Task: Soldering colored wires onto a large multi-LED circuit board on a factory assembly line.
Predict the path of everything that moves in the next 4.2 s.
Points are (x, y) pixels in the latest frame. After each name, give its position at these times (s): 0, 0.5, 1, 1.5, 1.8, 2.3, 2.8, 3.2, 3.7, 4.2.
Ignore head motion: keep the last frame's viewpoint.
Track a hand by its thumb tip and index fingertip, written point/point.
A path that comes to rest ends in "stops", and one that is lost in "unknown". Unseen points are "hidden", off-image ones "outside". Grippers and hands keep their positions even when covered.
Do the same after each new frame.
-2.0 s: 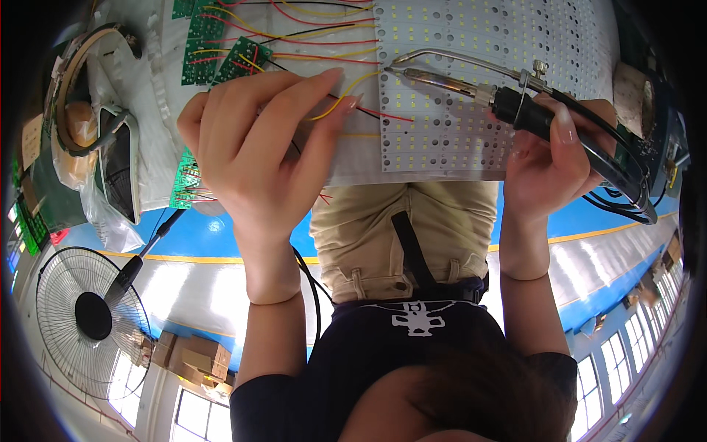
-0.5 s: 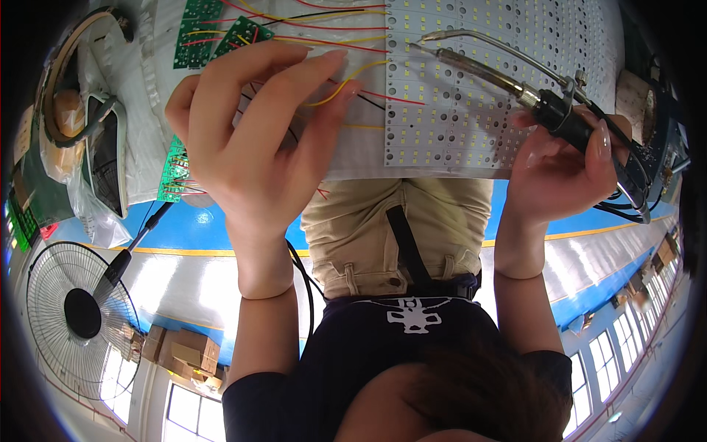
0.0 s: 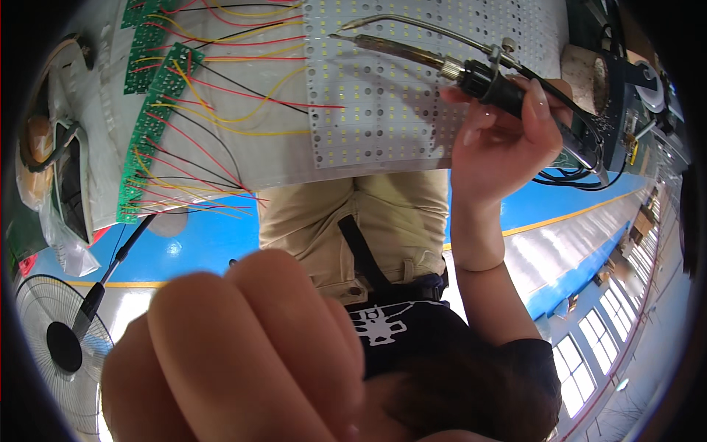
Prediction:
soldering iron with solder feed tube: (488, 86) (473, 82) (476, 77) (485, 74) (487, 75) (488, 75) (489, 75) (490, 74) (491, 78) (496, 80)
left hand: (250, 358)/(252, 294) (333, 406)/(355, 354) outside/(285, 424) outside/(249, 441) outside outside outside outside outside outside
right hand: (503, 97)/(530, 78) (511, 84)/(516, 78) (517, 76)/(519, 87) (525, 72)/(526, 86) (523, 74)/(527, 86) (523, 74)/(530, 80) (527, 75)/(532, 79) (542, 78)/(528, 71) (526, 79)/(531, 82) (540, 82)/(526, 80)

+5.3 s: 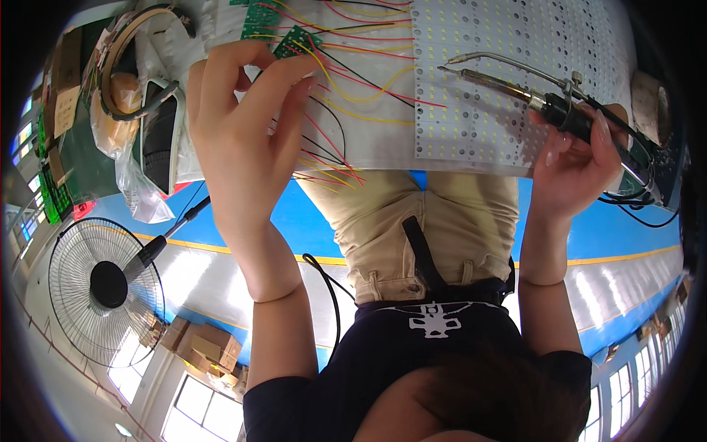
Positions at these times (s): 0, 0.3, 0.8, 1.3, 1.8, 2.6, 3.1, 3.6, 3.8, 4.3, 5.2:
soldering iron with solder feed tube: (564, 114) (561, 112) (559, 111) (560, 110) (555, 111) stops
red wire: (376, 88) (376, 88) (389, 129) (378, 110) (395, 88) stops
left hand: (293, 89)/(306, 67) (333, 100)/(333, 84) (376, 132)/(367, 115) (360, 116)/(365, 109) (376, 98)/(378, 93) stops
right hand: (564, 117)/(580, 97) (563, 115)/(575, 94) (583, 112)/(571, 105) (585, 113)/(574, 102) (583, 106)/(575, 109) stops

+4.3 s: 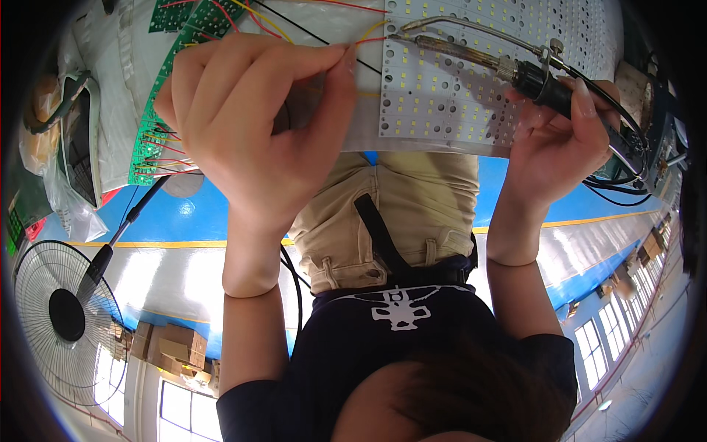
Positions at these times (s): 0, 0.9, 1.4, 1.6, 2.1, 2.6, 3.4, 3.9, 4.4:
long green circuit board strip: (161, 75) (161, 75) (161, 75) (177, 70) (157, 54) (169, 48) outside stops
red wire: (355, 43) (356, 43) (293, 40) stops
yellow wire: (367, 95) (367, 95) (367, 95) (367, 95) (367, 95) hidden hidden (282, 52) (324, 77)
left hand: (325, 60)/(332, 53) (327, 59)/(333, 52) (234, 55)/(214, 16) (152, 63)/(140, 60) (139, 54)/(128, 62) (152, 48)/(139, 55) (230, 47)/(233, 23) (262, 58)/(266, 42) (298, 81)/(301, 65)

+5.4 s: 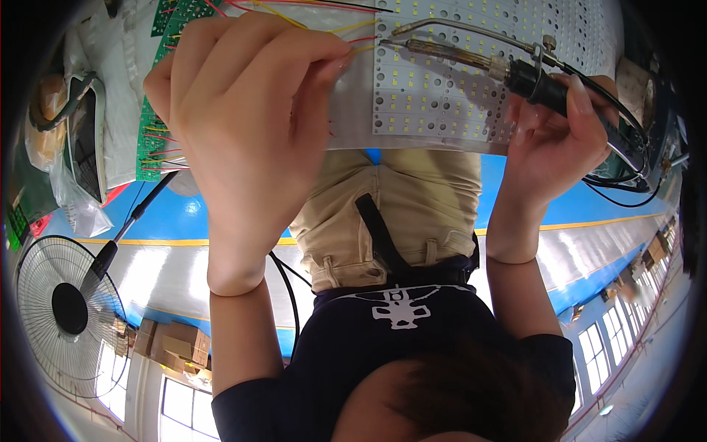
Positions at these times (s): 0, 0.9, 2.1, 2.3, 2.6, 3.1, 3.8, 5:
yellow wire: (351, 51) (354, 50) (369, 44) (357, 48) (328, 59) stops
red wire: (250, 81) (250, 81) (250, 81) (250, 81) (250, 81) (250, 81) (317, 96) (338, 62)
left hand: (328, 63)/(338, 52) (336, 63)/(352, 53) (338, 63)/(354, 48) (335, 64)/(347, 52) (263, 86)/(262, 70) (161, 72)/(161, 59) (284, 99)/(294, 84) (309, 68)/(314, 63)
right hand: (564, 80)/(561, 87) (560, 76)/(563, 89) (573, 91)/(569, 100) (566, 85)/(566, 93) (570, 87)/(567, 89) (579, 88)/(572, 89) (570, 83)/(564, 90) (567, 81)/(564, 94)

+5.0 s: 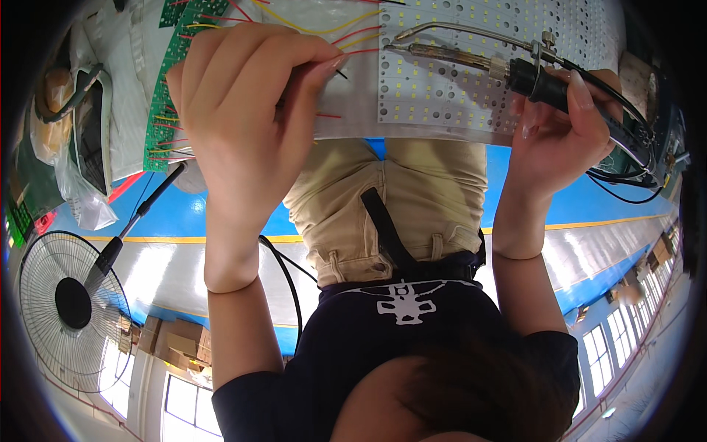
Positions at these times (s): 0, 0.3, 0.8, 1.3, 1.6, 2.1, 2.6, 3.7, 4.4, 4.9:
red wire: (344, 54) (349, 52) (345, 53) (344, 54) (341, 55) (348, 52) (348, 52) (295, 56) stops
yellow wire: hidden hidden hidden hidden hidden hidden hidden (264, 89) (299, 69) (315, 62)
left hand: (315, 60)/(320, 55) (318, 61)/(323, 54) (329, 61)/(339, 54) (326, 62)/(336, 55) (325, 62)/(334, 55) (328, 61)/(338, 54) (308, 68)/(318, 57) (211, 96)/(218, 82) (269, 81)/(278, 69) (287, 76)/(291, 64)

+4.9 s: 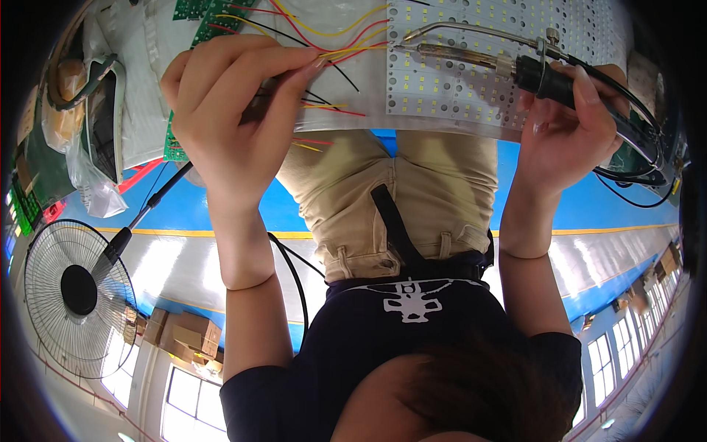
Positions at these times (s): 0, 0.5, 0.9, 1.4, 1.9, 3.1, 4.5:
yellow wire: (325, 55) (327, 55) (328, 56) (328, 56) (325, 60) (294, 53) (294, 53)
red wire: (335, 110) (335, 110) (335, 110) (335, 110) (335, 110) (335, 110) (317, 76)
left hand: (297, 69)/(301, 57) (298, 72)/(301, 57) (296, 74)/(303, 58) (298, 74)/(302, 58) (296, 76)/(302, 61) (182, 90)/(180, 76) (299, 77)/(295, 68)
right hand: (576, 70)/(573, 80) (569, 65)/(568, 79) (571, 65)/(570, 79) (567, 70)/(579, 85) (568, 76)/(580, 84) (581, 77)/(578, 76) (560, 71)/(562, 72)

